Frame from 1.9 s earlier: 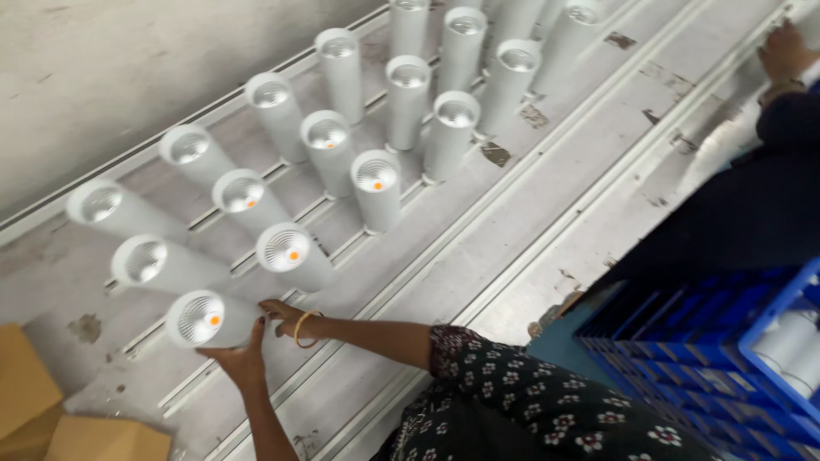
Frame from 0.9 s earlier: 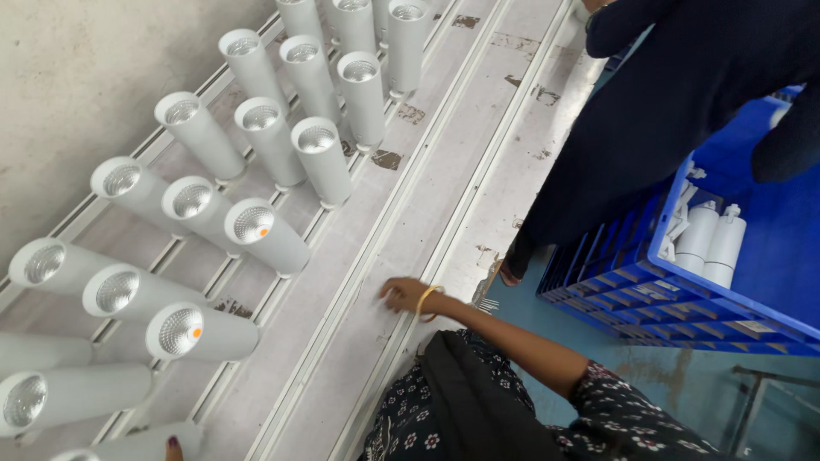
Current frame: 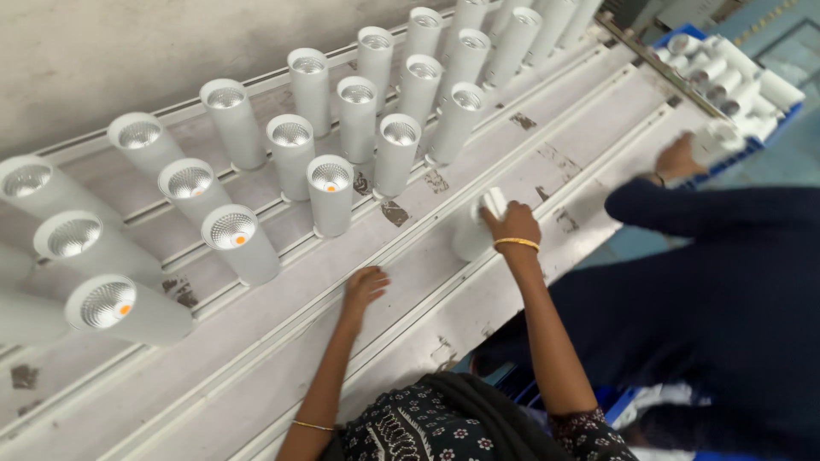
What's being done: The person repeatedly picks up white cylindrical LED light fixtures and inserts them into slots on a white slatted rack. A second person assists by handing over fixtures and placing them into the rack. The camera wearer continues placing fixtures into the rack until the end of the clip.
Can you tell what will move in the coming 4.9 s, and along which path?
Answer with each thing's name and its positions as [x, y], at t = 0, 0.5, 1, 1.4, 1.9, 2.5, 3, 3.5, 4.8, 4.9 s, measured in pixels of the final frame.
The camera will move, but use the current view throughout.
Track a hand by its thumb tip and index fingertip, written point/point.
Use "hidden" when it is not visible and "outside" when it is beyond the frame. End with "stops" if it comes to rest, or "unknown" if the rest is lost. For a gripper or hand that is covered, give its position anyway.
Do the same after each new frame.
white cylindrical LED fixture: [480, 224] [516, 193] [523, 177] [524, 171] [524, 171] [524, 171] hidden hidden hidden hidden
white cylindrical LED fixture: [331, 195] [329, 192] [326, 191] [324, 193] [324, 193] [324, 194] [318, 190] [458, 212] [506, 193] [506, 193]
left hand: [376, 269]/[380, 267] [349, 222]/[297, 207] [346, 223]/[300, 205] [347, 218]/[303, 200] [349, 215]/[305, 197] [347, 216]/[306, 199] [340, 215]/[297, 191] [431, 221]/[455, 226] [278, 257]/[229, 234] [279, 259]/[231, 235]
right hand: [482, 211]/[510, 216] [517, 169]/[543, 171] [533, 168]/[559, 158] [338, 232]/[331, 213] [325, 207]/[323, 209] [348, 241]/[336, 209] [333, 245]/[322, 204] [483, 227]/[494, 200] [272, 271]/[268, 258] [274, 269]/[271, 265]

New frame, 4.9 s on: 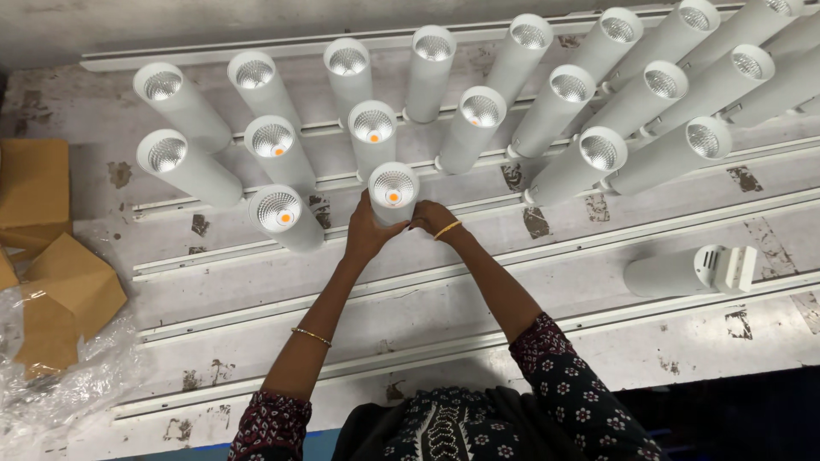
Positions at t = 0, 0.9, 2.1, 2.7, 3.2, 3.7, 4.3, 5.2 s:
white cylindrical LED fixture: [393, 195] [390, 197] [449, 228] [636, 276] [657, 268] stops
white cylindrical LED fixture: [288, 218] [288, 218] [288, 218] [288, 218] [288, 218] [294, 220] [293, 227] [492, 277]
left hand: [411, 222]/[380, 182] [408, 225]/[377, 190] [441, 238]/[434, 213] [386, 273]/[393, 273] [281, 286]/[245, 271] [328, 241]/[292, 216] [324, 249]/[293, 223] [465, 261]/[503, 271]
right hand: [401, 226]/[399, 221] [403, 199]/[407, 199] [476, 283]/[519, 239] [645, 252]/[682, 248] [455, 224]/[465, 201] [323, 245]/[324, 232] [321, 229]/[321, 226] [501, 286]/[531, 264]

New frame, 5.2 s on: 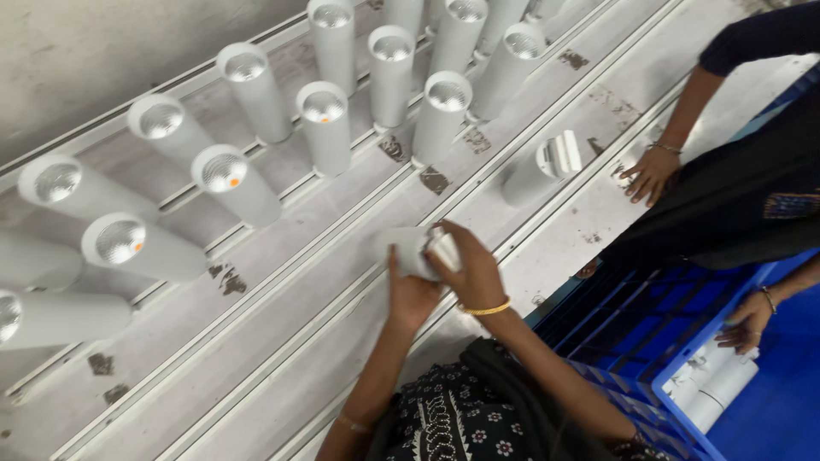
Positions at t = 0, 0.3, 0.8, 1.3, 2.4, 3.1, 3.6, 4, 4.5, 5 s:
white cylindrical LED fixture: [416, 251] [497, 207] [523, 198] stops
white cylindrical LED fixture: [441, 118] [441, 118] [440, 109] [426, 119] [429, 116] [433, 115] [450, 103] [472, 96] [676, 46] [586, 118]
left hand: [391, 248]/[428, 237] [470, 221]/[456, 222] [453, 144]/[408, 106] [437, 151]/[412, 127] [425, 152]/[395, 123] [426, 153]/[397, 124] [435, 141]/[399, 110] [419, 137]/[382, 111] [567, 149]/[559, 140] [340, 303]/[343, 298]
right hand: [429, 254]/[443, 220] [500, 200]/[516, 182] [486, 196]/[492, 171] [418, 180]/[432, 152] [421, 173]/[437, 141] [420, 167]/[429, 138] [413, 173]/[431, 149] [472, 177]/[500, 144] [700, 45]/[713, 53] [599, 100]/[620, 105]

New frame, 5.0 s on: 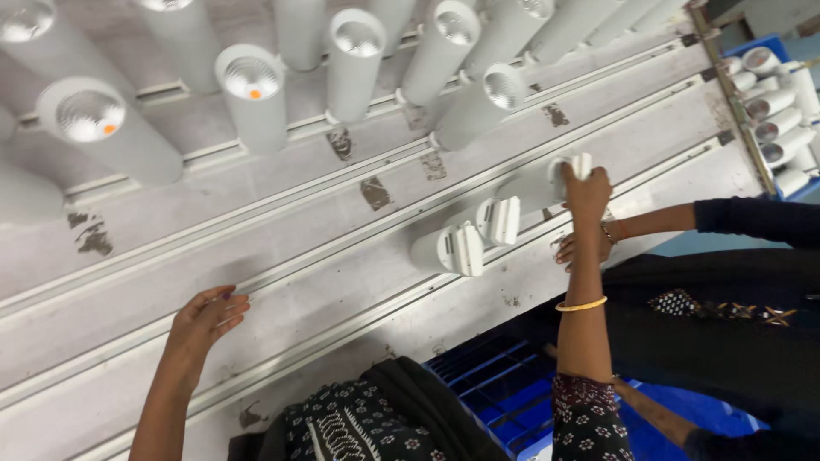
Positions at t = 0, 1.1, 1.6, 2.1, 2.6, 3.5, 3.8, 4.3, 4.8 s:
white cylindrical LED fixture: [254, 99] [277, 94] [271, 96] [260, 91] [261, 179] [390, 259] stops
white cylindrical LED fixture: [110, 132] [110, 132] [110, 132] [110, 132] [110, 132] [110, 132] [125, 129] [140, 130] [112, 124]
left hand: [223, 297]/[232, 290] [299, 133]/[247, 79] [295, 128]/[244, 78] [288, 127]/[245, 77] [259, 197]/[262, 187] [168, 162]/[61, 116] [183, 160]/[119, 115] [186, 166]/[124, 122] [174, 164]/[120, 123]
right hand: [564, 166]/[582, 178] [289, 178]/[294, 128] [292, 178]/[288, 127] [291, 155]/[276, 115] [317, 236]/[357, 195] [280, 210]/[288, 180] [186, 175]/[190, 154] [185, 147]/[185, 137] [274, 260]/[272, 256]

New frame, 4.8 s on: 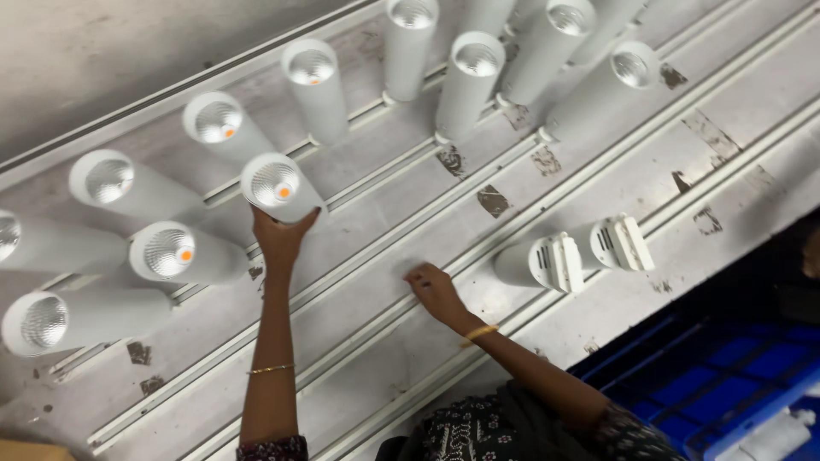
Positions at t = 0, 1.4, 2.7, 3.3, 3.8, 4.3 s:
white cylindrical LED fixture: [281, 188] [294, 204] [501, 281] stops
white cylindrical LED fixture: [187, 254] [187, 254] [186, 249] [204, 247] [192, 249] [344, 305]
left hand: [321, 211]/[276, 186] [292, 218]/[289, 199] [248, 252]/[175, 236] [252, 256]/[201, 244] [241, 254]/[194, 242] [315, 303]/[337, 284]
right hand: [410, 281]/[407, 278] [359, 227]/[366, 192] [379, 256]/[385, 220] [246, 248]/[247, 243] [299, 264]/[296, 259] [392, 349]/[409, 281]

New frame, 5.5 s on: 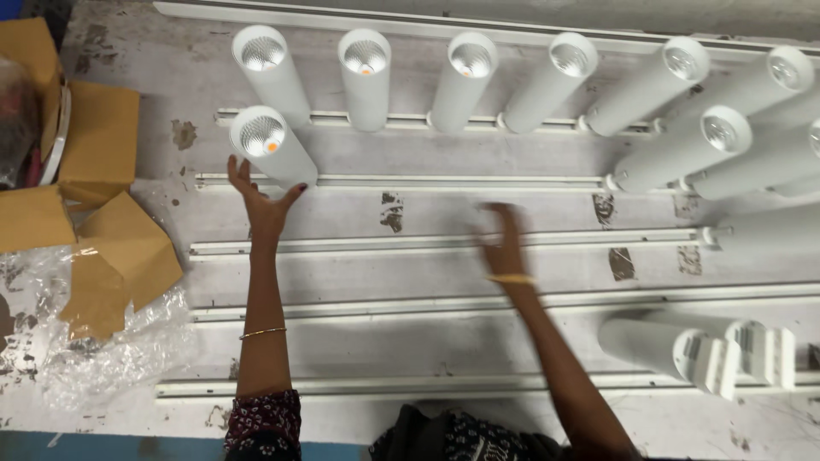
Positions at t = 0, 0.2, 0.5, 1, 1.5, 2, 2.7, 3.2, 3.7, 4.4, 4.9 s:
white cylindrical LED fixture: [273, 147] [272, 146] [273, 154] [269, 156] [218, 130] [518, 321] [645, 350] [646, 326] stops
left hand: [308, 182]/[230, 148] [314, 168]/[258, 141] [312, 178]/[260, 156] [308, 178]/[258, 158] [260, 159]/[198, 142] [473, 310]/[493, 315] [441, 238]/[449, 237] [435, 143]/[408, 112] [472, 119]/[453, 67] [474, 118]/[451, 67] [479, 112]/[451, 58]
right hand: [470, 227]/[483, 205] [327, 203]/[334, 171] [306, 189]/[311, 177] [313, 171]/[331, 169] [494, 312]/[493, 306] [521, 370]/[565, 345] [640, 342]/[683, 358] [634, 309]/[680, 296] [454, 134]/[458, 114] [465, 118]/[469, 103] [466, 132]/[458, 101]

